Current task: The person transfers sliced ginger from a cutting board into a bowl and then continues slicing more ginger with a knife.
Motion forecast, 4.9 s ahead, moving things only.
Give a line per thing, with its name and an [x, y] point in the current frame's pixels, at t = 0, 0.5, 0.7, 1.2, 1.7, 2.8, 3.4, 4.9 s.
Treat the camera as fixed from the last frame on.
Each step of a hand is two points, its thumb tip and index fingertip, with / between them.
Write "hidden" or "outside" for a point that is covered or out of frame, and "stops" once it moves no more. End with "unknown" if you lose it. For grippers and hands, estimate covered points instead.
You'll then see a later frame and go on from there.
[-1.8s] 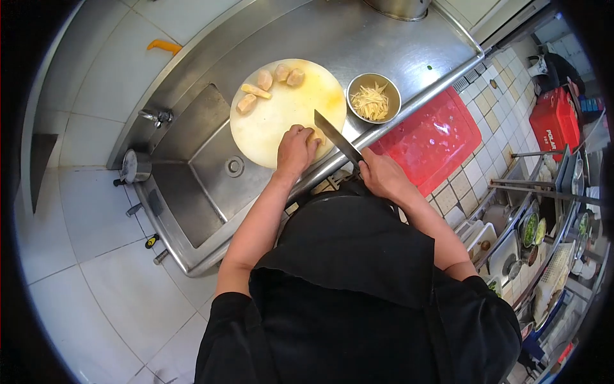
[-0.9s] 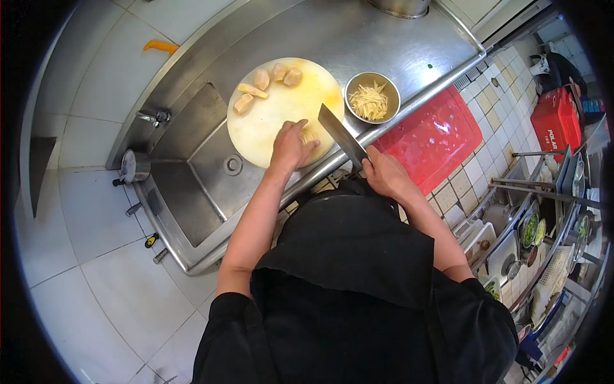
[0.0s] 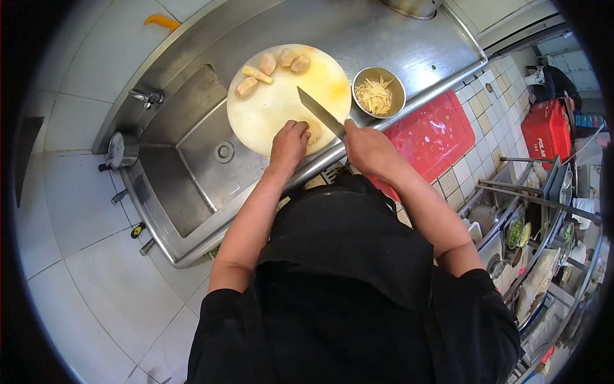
steel cleaver: [325, 116] [326, 128] [315, 111] [314, 113] [318, 122] [309, 112] [312, 121] [304, 113]
right hand: [353, 138]/[356, 134] [354, 158]/[355, 152] [341, 134]/[343, 127] [340, 136]/[343, 130] [342, 146]/[346, 139] [336, 134]/[337, 130] [338, 148]/[340, 140] [328, 134]/[332, 127]

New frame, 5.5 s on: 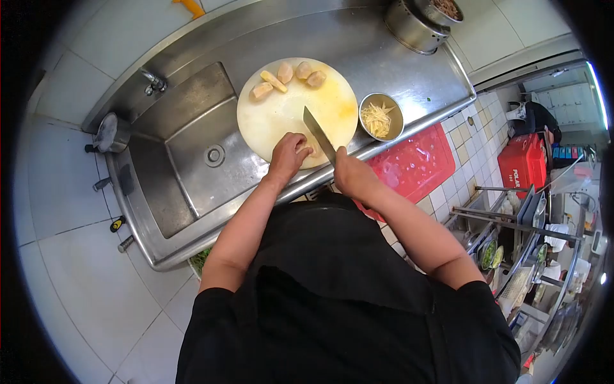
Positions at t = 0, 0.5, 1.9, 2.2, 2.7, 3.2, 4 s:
steel cleaver: [321, 137] [323, 139] [314, 126] [321, 142] [316, 134] [312, 127] [314, 135]
right hand: [343, 168]/[345, 161] [344, 167]/[346, 162] [337, 150]/[339, 144] [342, 173]/[344, 165] [338, 161]/[340, 154] [334, 150]/[336, 143] [337, 166]/[340, 157]

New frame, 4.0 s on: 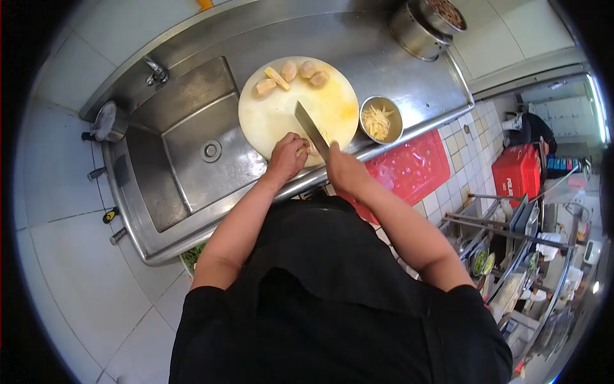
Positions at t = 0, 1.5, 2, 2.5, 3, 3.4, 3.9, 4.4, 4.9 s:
steel cleaver: [315, 134] [319, 146] [319, 150] [316, 143] [315, 137] [317, 140] [318, 142] [321, 150] [317, 138]
right hand: [336, 166]/[339, 157] [339, 176]/[340, 169] [338, 180]/[341, 168] [337, 172]/[338, 162] [335, 162]/[336, 155] [337, 167]/[339, 159] [338, 169]/[339, 162] [340, 176]/[342, 171] [341, 163]/[343, 155]

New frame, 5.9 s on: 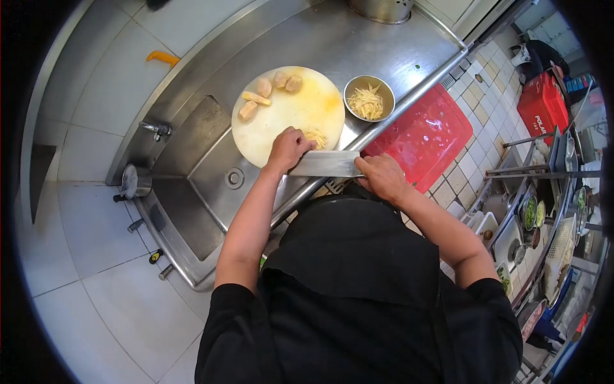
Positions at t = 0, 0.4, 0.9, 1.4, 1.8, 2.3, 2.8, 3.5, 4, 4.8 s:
steel cleaver: [328, 164] [359, 139] [326, 154] [408, 115] [415, 117] [429, 121] [428, 125] [413, 128] [347, 131] [324, 148]
bunch of ginger slices and strips: [314, 139] [313, 141] [310, 135] [370, 101] [372, 101] [368, 103] stops
peeled ginger chunk: [248, 110] [248, 110] [248, 110] [248, 110] [248, 110] [248, 110] [248, 110] [248, 111] [279, 142] [300, 150]
left hand: [315, 144]/[301, 147] [303, 133]/[290, 123] [320, 129]/[306, 122] [370, 90]/[367, 89] [370, 92]/[367, 84] [358, 101]/[359, 95] [363, 103]/[364, 95] [252, 119]/[240, 111] [264, 148]/[278, 137] [304, 155]/[288, 143]
right hand: [362, 180]/[363, 166] [381, 166]/[387, 165] [335, 161]/[339, 165] [419, 137]/[418, 144] [426, 139]/[426, 147] [436, 144]/[436, 152] [436, 149]/[436, 155] [427, 155]/[425, 154] [376, 155]/[371, 147] [351, 170]/[348, 162]

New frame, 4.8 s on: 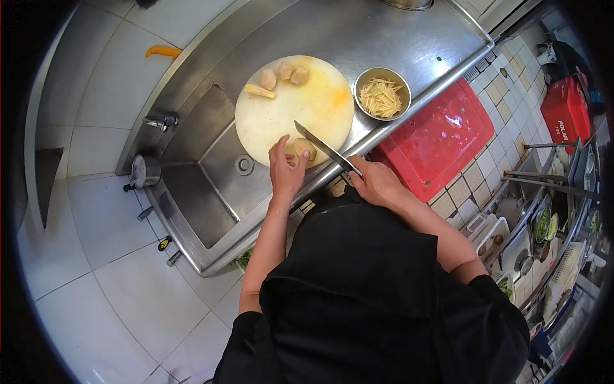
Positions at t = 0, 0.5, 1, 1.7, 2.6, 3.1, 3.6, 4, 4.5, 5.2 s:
steel cleaver: [328, 150] [315, 150] [315, 155] [301, 144] [312, 153] [312, 154] [298, 141] [304, 144] [305, 150] [293, 138]
right hand: [355, 175]/[353, 165] [353, 180]/[348, 168] [354, 189]/[350, 174] [339, 174]/[338, 165] [352, 188]/[352, 179] [351, 189]/[350, 179] [332, 170]/[331, 161] [342, 178]/[343, 168] [343, 183]/[343, 173] [325, 165]/[325, 159]

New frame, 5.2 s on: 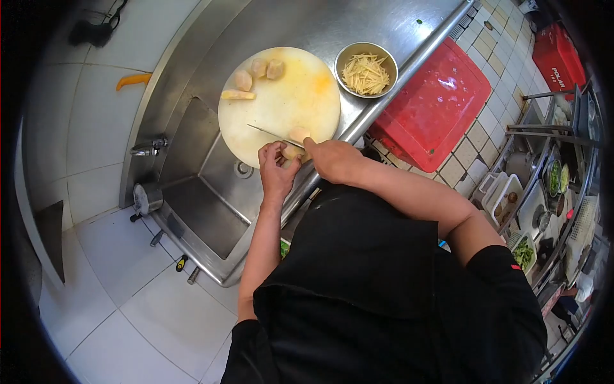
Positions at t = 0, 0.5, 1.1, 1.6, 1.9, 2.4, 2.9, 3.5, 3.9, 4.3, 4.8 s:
steel cleaver: [280, 137] [341, 125] [348, 130] [347, 134] [333, 138] stops
peeled ginger chunk: [292, 153] [261, 151] stops
left hand: [302, 157]/[285, 144] [272, 158]/[258, 141] [303, 141]/[297, 135] [306, 152]/[300, 137] [299, 147]/[296, 126] [306, 146]/[305, 132] [304, 144]/[300, 140] [317, 146]/[298, 127] [315, 146]/[297, 127] [312, 146]/[298, 125] [303, 140]/[300, 121]
right hand: [319, 159]/[318, 151] [373, 153]/[377, 147] [375, 156]/[379, 149] [376, 158]/[378, 158] [365, 157]/[368, 154] [360, 153]/[363, 148] [362, 158]/[365, 152] [363, 160]/[369, 156] [361, 162]/[367, 157] [360, 158]/[365, 153] [361, 158]/[366, 152]

